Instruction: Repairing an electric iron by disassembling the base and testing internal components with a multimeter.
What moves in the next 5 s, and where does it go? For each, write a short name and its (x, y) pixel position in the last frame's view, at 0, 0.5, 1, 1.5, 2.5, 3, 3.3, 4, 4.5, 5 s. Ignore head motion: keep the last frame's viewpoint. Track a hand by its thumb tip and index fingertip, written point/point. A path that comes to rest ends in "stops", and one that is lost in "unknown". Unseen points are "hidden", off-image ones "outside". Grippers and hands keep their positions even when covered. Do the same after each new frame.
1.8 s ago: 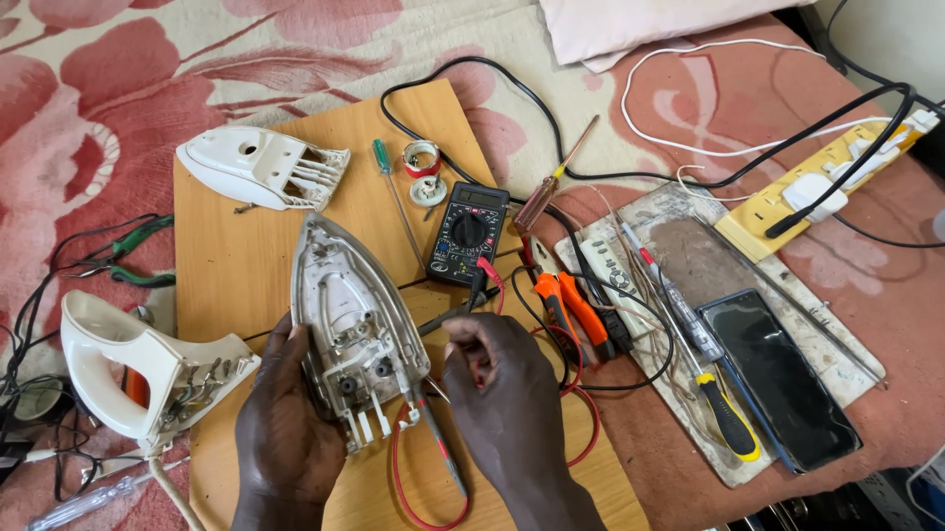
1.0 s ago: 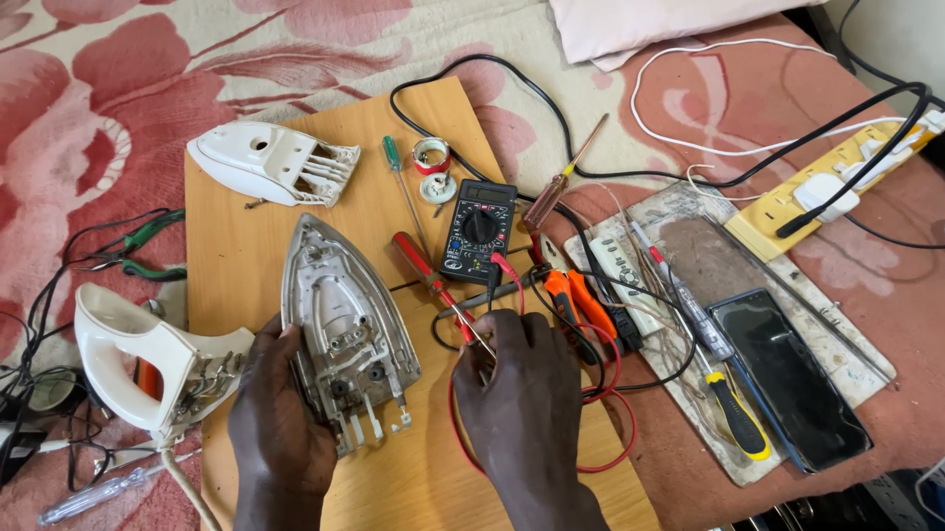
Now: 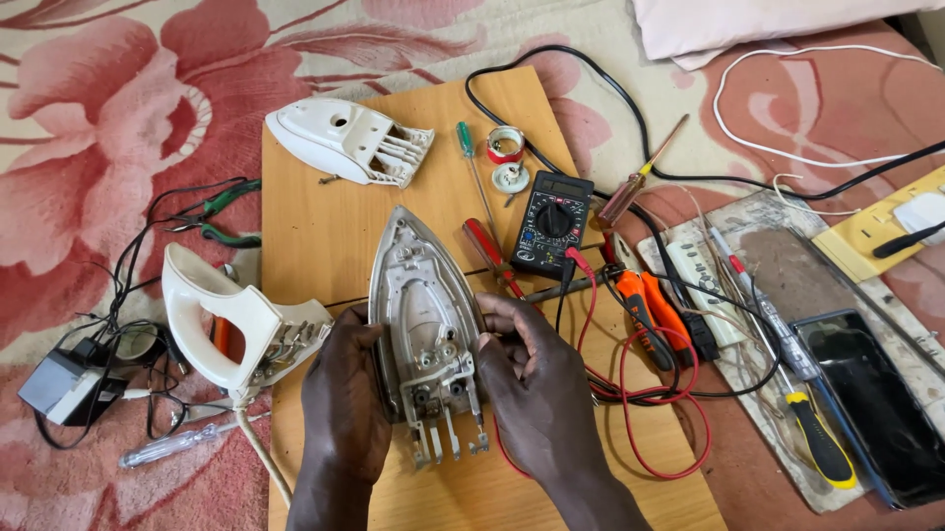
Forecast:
metal iron soleplate: (425, 324) (430, 335) (430, 343) (433, 339) (427, 315) (431, 313) (434, 312) stops
large red-handled screwdriver: (515, 291) (518, 296) (506, 308) (541, 258) (490, 221) (483, 220) (465, 228) (460, 230) stops
left hand: (373, 327)/(376, 333) (375, 306)/(389, 303) (382, 313)/(371, 346) (388, 312)/(413, 287) (448, 327)/(444, 308) (453, 329)/(453, 308) stops
right hand: (481, 341)/(475, 298) (517, 328)/(520, 303) (529, 340)/(526, 311) (538, 290)/(525, 267) (467, 249)/(481, 243) (465, 243)/(465, 235) (454, 251)/(449, 242) (450, 256)/(443, 249) (450, 263)/(445, 247) (441, 267)/(437, 251)

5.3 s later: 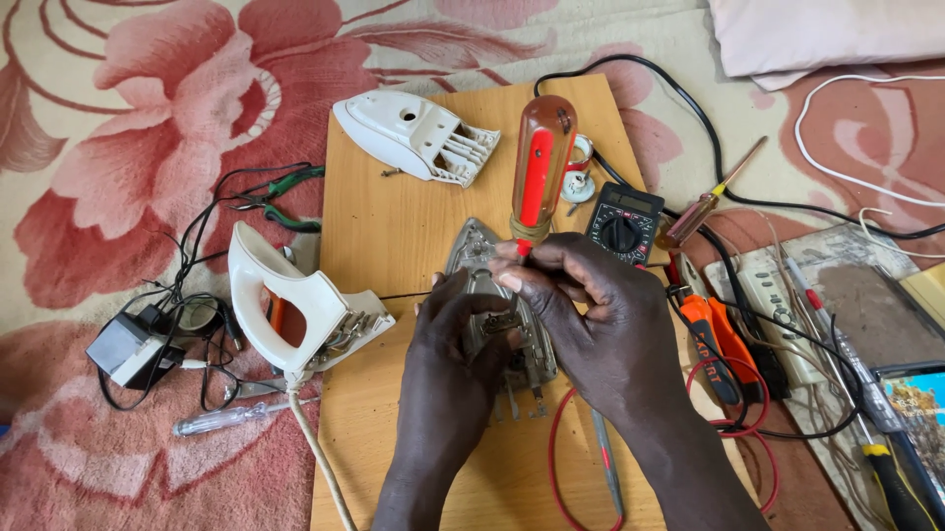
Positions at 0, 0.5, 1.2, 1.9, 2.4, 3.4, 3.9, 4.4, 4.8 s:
large red-handled screwdriver: (524, 248) (520, 251) (510, 233) (499, 234) (598, 264) (591, 374) stops
left hand: (511, 335)/(509, 311) (513, 322)/(516, 319) (518, 326)/(520, 319) (513, 326)/(513, 319) (510, 334)/(512, 311) (505, 354)/(480, 318) (492, 349)/(478, 328) (484, 351)/(475, 320) (484, 348)/(478, 332)
right hand: (512, 279)/(508, 267) (503, 294)/(516, 246) (496, 229)/(498, 98) (500, 218)/(517, 88) (574, 251)/(596, 185) (842, 413)/(859, 393) (932, 479)/outside (659, 411)/(672, 367) (569, 406)/(569, 351)

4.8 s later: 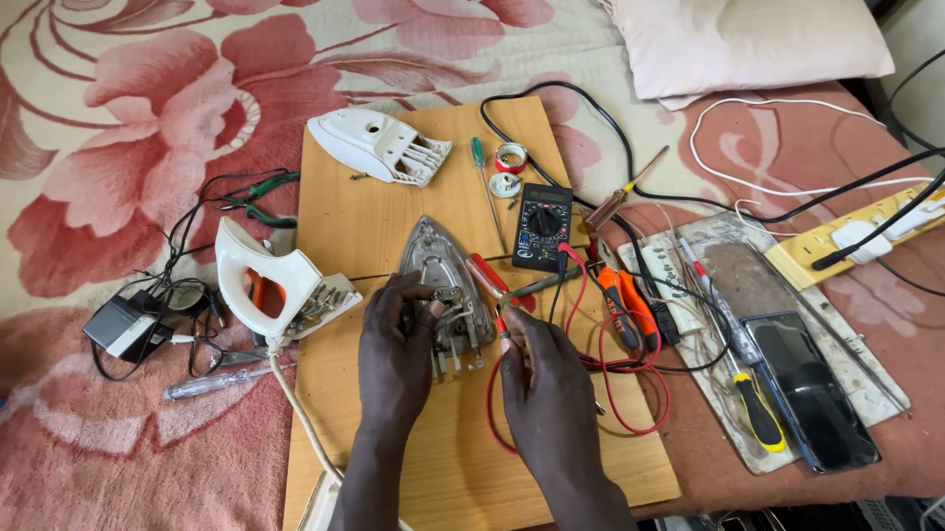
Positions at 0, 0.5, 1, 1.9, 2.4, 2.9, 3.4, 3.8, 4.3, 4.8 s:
metal iron soleplate: (443, 289) (436, 291) (438, 290) (426, 286) (440, 293) (444, 296) (436, 301) (425, 306) (428, 300) (431, 292)
left hand: (437, 307)/(433, 296) (424, 306)/(420, 295) (427, 306)/(423, 294) (392, 317)/(395, 285) (401, 317)/(411, 290) (403, 320)/(407, 305) (406, 314)/(408, 305) (389, 319)/(391, 299) (401, 308)/(403, 298) (420, 308)/(419, 289)
right hand: (506, 350)/(507, 308) (500, 338)/(500, 305) (491, 327)/(482, 298) (533, 362)/(522, 333) (519, 365)/(520, 331) (494, 318)/(496, 275) (488, 321)/(483, 278) (492, 318)/(491, 278) (480, 313)/(480, 282) (481, 311)/(482, 275)

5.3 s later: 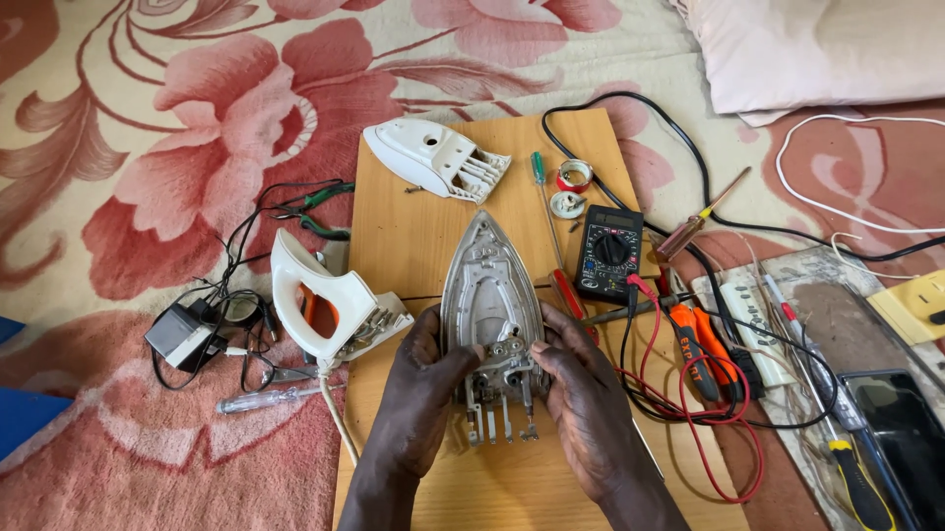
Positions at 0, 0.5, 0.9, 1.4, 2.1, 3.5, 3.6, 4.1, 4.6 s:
left hand: (483, 348)/(482, 307) (485, 348)/(487, 312) (485, 342)/(485, 304) (483, 344)/(484, 308) (472, 341)/(483, 320) (492, 342)/(486, 307) (490, 347)/(488, 310) (488, 346)/(486, 310) (442, 314)/(439, 302)
right hand: (541, 347)/(539, 304) (540, 344)/(542, 301) (548, 345)/(544, 300) (526, 353)/(539, 300) (519, 354)/(540, 298) (523, 358)/(542, 296) (523, 358)/(543, 297) (519, 359)/(534, 297) (522, 346)/(541, 291)

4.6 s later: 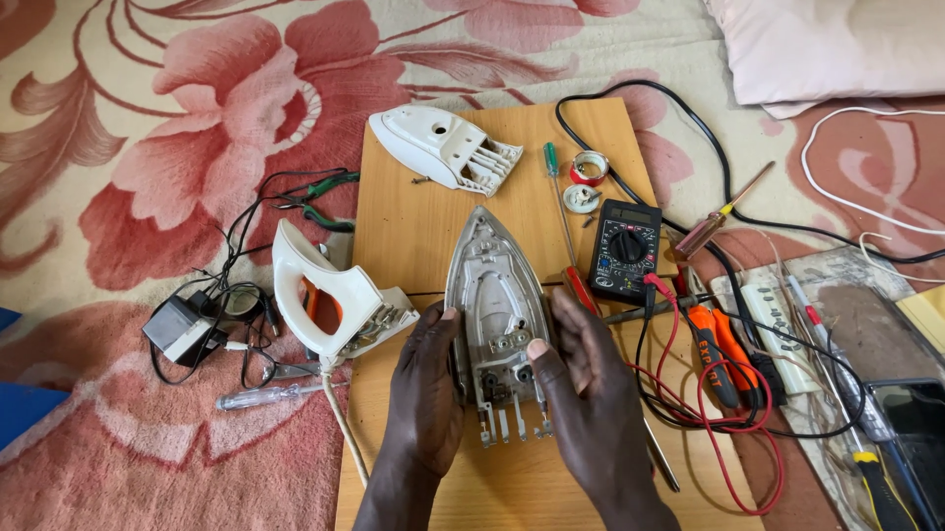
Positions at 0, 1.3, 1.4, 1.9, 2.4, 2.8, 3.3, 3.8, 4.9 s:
left hand: (453, 315)/(448, 300) (454, 309)/(468, 311) (454, 309)/(468, 307) (457, 309)/(472, 305) (456, 310)/(469, 304) (458, 309)/(469, 304) (454, 306)/(466, 303) (453, 305)/(469, 300) (463, 306)/(468, 288)
right hand: (538, 351)/(558, 291) (506, 348)/(503, 326) (507, 348)/(500, 326) (519, 339)/(508, 332) (517, 340)/(508, 332) (518, 342)/(520, 330) (512, 342)/(515, 331) (520, 339)/(505, 332) (525, 337)/(531, 334)

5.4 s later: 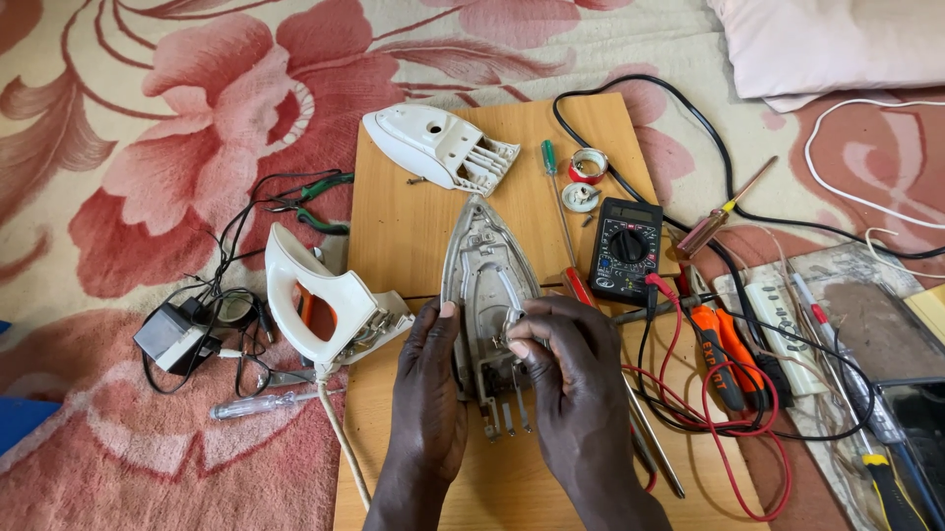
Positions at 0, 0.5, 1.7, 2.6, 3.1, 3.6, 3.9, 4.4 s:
left hand: (451, 306)/(464, 295) (448, 309)/(442, 297) (419, 308)/(457, 293) (437, 306)/(454, 288) (434, 305)/(456, 298) (437, 306)/(461, 296) (436, 306)/(456, 294) (432, 307)/(444, 286)
right hand: (522, 340)/(513, 332) (550, 329)/(538, 301) (522, 366)/(530, 298) (533, 369)/(543, 289) (526, 370)/(539, 290) (526, 367)/(543, 289) (532, 371)/(541, 290) (536, 359)/(546, 293)

